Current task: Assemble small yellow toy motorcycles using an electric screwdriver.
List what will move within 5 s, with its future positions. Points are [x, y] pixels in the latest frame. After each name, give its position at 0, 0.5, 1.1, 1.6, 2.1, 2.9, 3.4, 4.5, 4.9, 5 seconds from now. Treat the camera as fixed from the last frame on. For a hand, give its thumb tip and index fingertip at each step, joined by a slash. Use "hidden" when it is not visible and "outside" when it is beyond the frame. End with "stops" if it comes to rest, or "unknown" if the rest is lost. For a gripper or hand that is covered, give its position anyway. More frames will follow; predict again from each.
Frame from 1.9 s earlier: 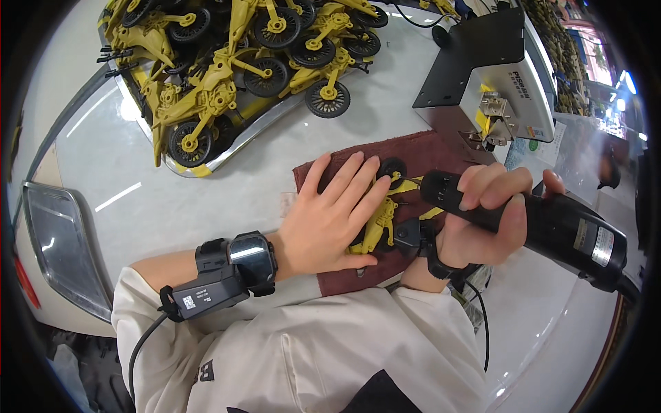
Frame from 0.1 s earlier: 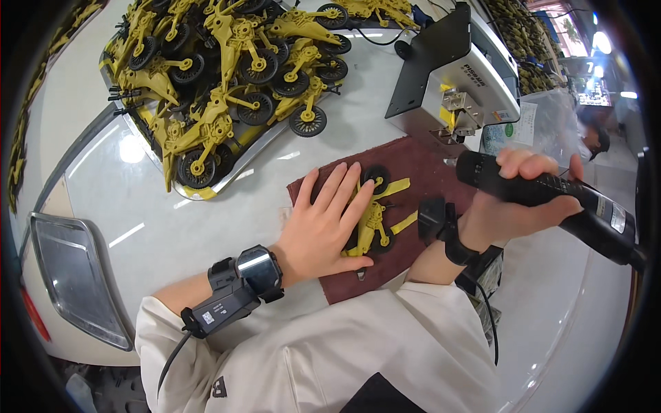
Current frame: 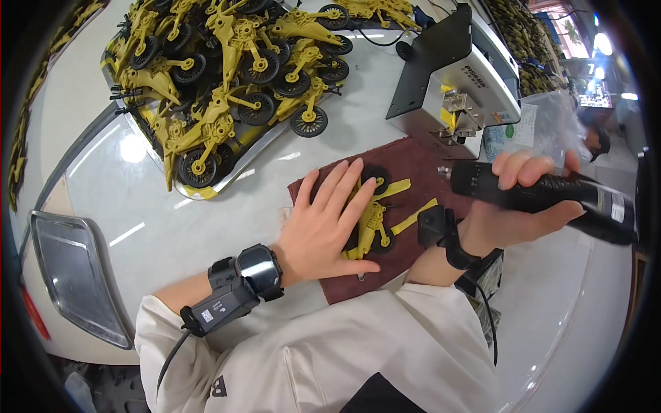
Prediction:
black electric screwdriver: [542, 194] [474, 177] [484, 176] [554, 224] [545, 167] [529, 209] [506, 233] [578, 157] [527, 246] [513, 257]
yellow toy motorcycle: [370, 217] [358, 213] [362, 204] [371, 213] stops
left hand: [375, 260]/[370, 181] [367, 229]/[362, 217] [367, 232]/[360, 219] [368, 227]/[356, 217] [365, 229]/[353, 218] [355, 210]/[366, 193] [366, 231]/[366, 185] stops
right hand: [581, 224]/[570, 149] [531, 191]/[477, 109] [525, 193]/[478, 117] [586, 251]/[587, 210] [558, 156]/[555, 128] [525, 202]/[528, 151] [491, 244]/[505, 170] [569, 117]/[580, 108] [528, 248]/[552, 157] [511, 275]/[545, 168]

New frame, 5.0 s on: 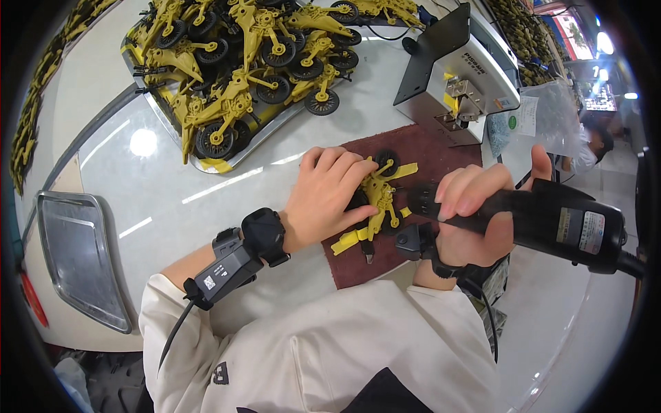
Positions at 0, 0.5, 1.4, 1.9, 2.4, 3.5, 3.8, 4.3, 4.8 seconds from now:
black electric screwdriver: [518, 217] [497, 184] [523, 217] [507, 246] [499, 242] [514, 234] [514, 234] [500, 197] [500, 197]
yellow toy motorcycle: [379, 194] [378, 196] [379, 196] [376, 189] [382, 194] [406, 192] [352, 190] [156, 218] [156, 218]
left hand: [372, 210]/[376, 166] [371, 210]/[375, 167] [370, 211]/[378, 163] [368, 205]/[377, 162] [368, 203]/[378, 163] [377, 198]/[391, 152] [322, 189]/[328, 132] [336, 186]/[347, 171] [346, 201]/[358, 190]
right hand: [518, 229]/[541, 136] [432, 186]/[458, 128] [510, 219]/[534, 144] [501, 258]/[525, 193] [480, 241]/[507, 198] [530, 232]/[530, 200] [530, 230]/[529, 202] [502, 190]/[503, 163] [492, 186]/[499, 162]

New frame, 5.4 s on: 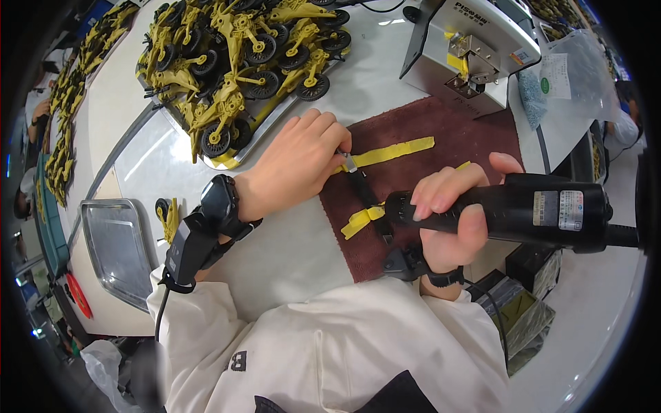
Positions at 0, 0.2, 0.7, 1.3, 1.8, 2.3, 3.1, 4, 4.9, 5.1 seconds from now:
black electric screwdriver: [501, 212] [502, 199] [482, 197] [451, 174] [460, 187] [461, 187] [457, 183] [458, 180] [446, 181] [448, 181]
left hand: [338, 159]/[342, 148] [338, 154]/[339, 143] [336, 157]/[337, 144] [348, 154]/[336, 147] [356, 150]/[338, 149] [347, 159]/[332, 150] [337, 163]/[330, 155] [334, 156]/[333, 147] [355, 21]/[355, 16] [353, 30]/[352, 23]
right hand: [480, 212]/[503, 141] [464, 189]/[497, 137] [482, 223]/[473, 141] [355, 229]/[360, 165] [356, 223]/[369, 200] [356, 221]/[368, 200] [354, 223]/[365, 201] [354, 221]/[364, 198] [351, 224]/[361, 204] [351, 222]/[361, 203]

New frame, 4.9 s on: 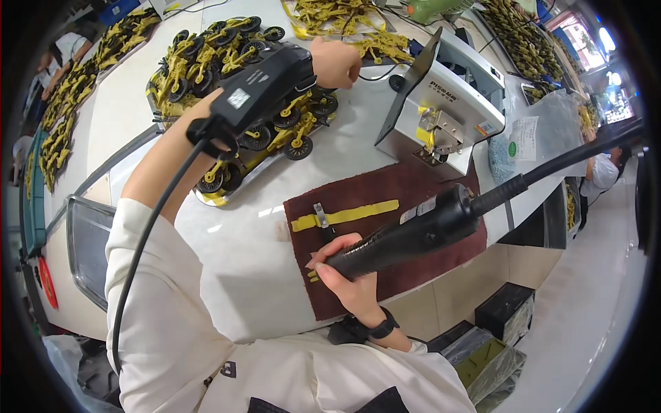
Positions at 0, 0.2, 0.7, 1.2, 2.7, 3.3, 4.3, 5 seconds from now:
black electric screwdriver: [403, 237] [404, 238] [399, 242] [425, 255] [421, 250] [417, 238] [410, 231] [411, 237]
left hand: [346, 86]/[348, 81] [344, 92]/[344, 86] [459, 33]/[451, 25] [343, 202]/[340, 197] [466, 56]/[462, 50] [316, 209]/[318, 200] [304, 213]/[307, 203] [331, 282]/[328, 270]
right hand: [316, 267]/[327, 251] [316, 265]/[326, 250] [318, 268]/[328, 253] [336, 290]/[346, 268] [334, 282]/[347, 263] [332, 274]/[343, 253] [335, 265]/[340, 251] [375, 256]/[388, 215]

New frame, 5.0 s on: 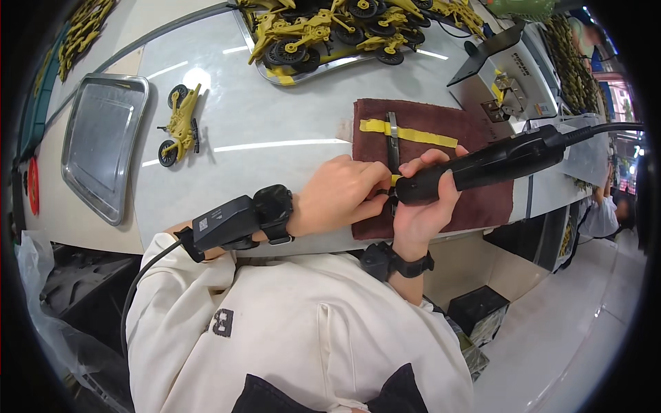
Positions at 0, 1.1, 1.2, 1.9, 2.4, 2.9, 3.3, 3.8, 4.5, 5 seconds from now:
black electric screwdriver: [480, 167] [501, 197] [498, 205] [539, 190] [540, 175] [540, 193] [540, 186] [542, 209] [541, 196] [592, 171]
yellow toy motorcycle: [181, 126] [189, 119] [191, 117] [397, 147] [442, 163] [422, 146] [424, 147] [417, 150] [416, 151] [415, 158]
left hand: [381, 201]/[383, 186] [199, 147]/[179, 96] [199, 142]/[182, 92] [405, 135]/[412, 113] [429, 173]/[470, 151] [396, 150]/[433, 112] [406, 179]/[436, 138] [403, 190]/[430, 145] [409, 194]/[428, 144] [400, 197]/[433, 137]
right hand: [447, 175]/[457, 144] [504, 208]/[514, 161] [513, 220]/[523, 168] [538, 168]/[557, 166] [541, 166]/[561, 155] [558, 191]/[560, 166] [559, 187]/[559, 162] [565, 218]/[565, 180] [548, 189]/[544, 165] [629, 195]/[620, 137]

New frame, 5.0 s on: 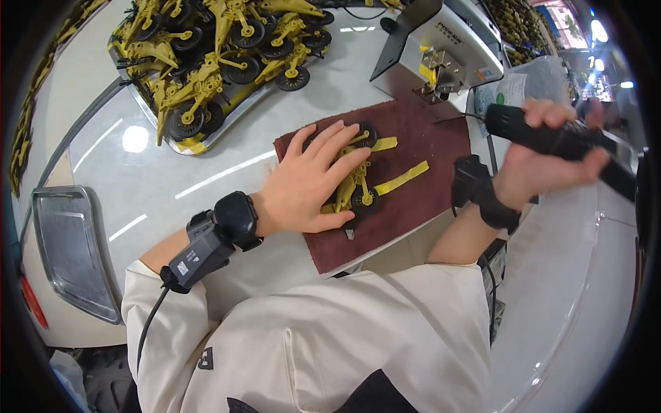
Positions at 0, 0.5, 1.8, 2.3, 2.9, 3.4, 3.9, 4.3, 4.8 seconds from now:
black electric screwdriver: [558, 142] [523, 88] [448, 230] [439, 215] [513, 170] [469, 143] [463, 136] [576, 132] [525, 157]
yellow toy motorcycle: [354, 178] [352, 166] [355, 170] [353, 163] [187, 195] [94, 225] [99, 214] stops
yellow toy motorcycle: [232, 14] [232, 14] [232, 14] [232, 14] [232, 14] [232, 14] [225, 3] [344, 161] [353, 166]
left hand: [351, 220]/[367, 150] [348, 209]/[354, 135] [343, 208]/[361, 146] [343, 202]/[360, 142] [186, 223]/[159, 181] [109, 223]/[73, 219] [227, 29]/outside [351, 212]/[356, 132] [355, 210]/[344, 131]
right hand: [608, 168]/[589, 96] [561, 82]/[526, 41] [476, 309]/[472, 156] [455, 302]/[446, 166] [563, 185]/[543, 136] [498, 142]/[468, 104] [487, 134]/[458, 104] [612, 154]/[591, 82] [555, 180]/[538, 91]

